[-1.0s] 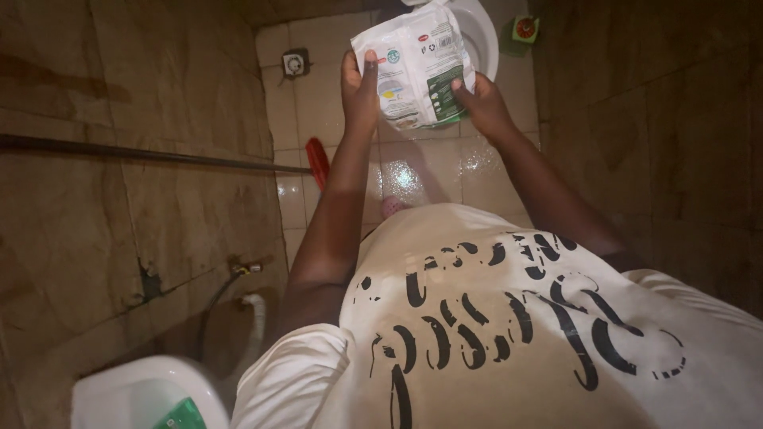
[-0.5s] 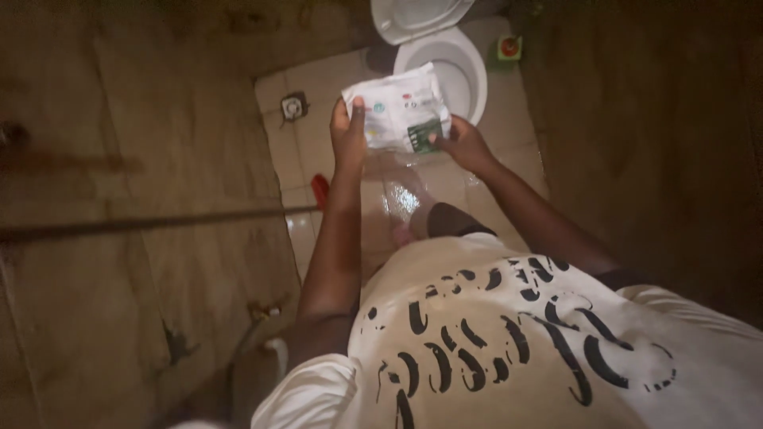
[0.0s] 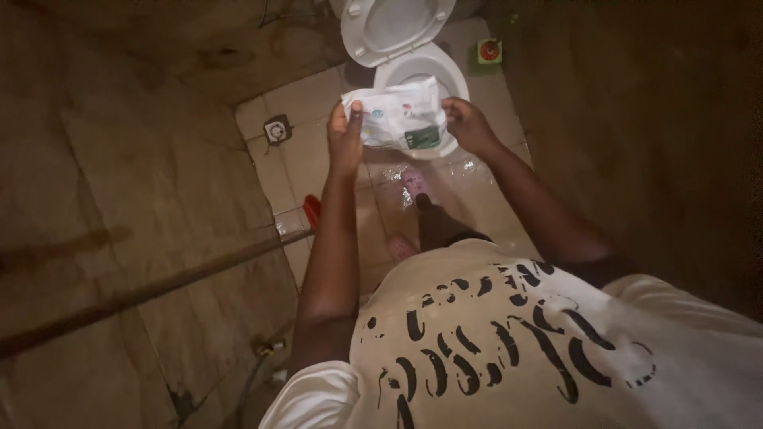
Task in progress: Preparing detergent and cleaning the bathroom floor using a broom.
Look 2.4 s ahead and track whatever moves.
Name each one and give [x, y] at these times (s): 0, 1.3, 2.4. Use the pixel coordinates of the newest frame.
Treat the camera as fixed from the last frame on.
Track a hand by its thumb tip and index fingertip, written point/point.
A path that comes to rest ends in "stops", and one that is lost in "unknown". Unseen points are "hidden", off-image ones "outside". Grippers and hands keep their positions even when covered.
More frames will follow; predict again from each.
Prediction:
white and green detergent bag: [396, 117] [388, 131] [382, 149]
white toilet lid with seat: [396, 24] [438, 86] [447, 91]
left hand: [356, 104]/[363, 98] [341, 115]/[352, 114] [342, 152]/[352, 158]
right hand: [447, 126]/[440, 106] [436, 142]/[429, 119] [408, 158]/[403, 122]

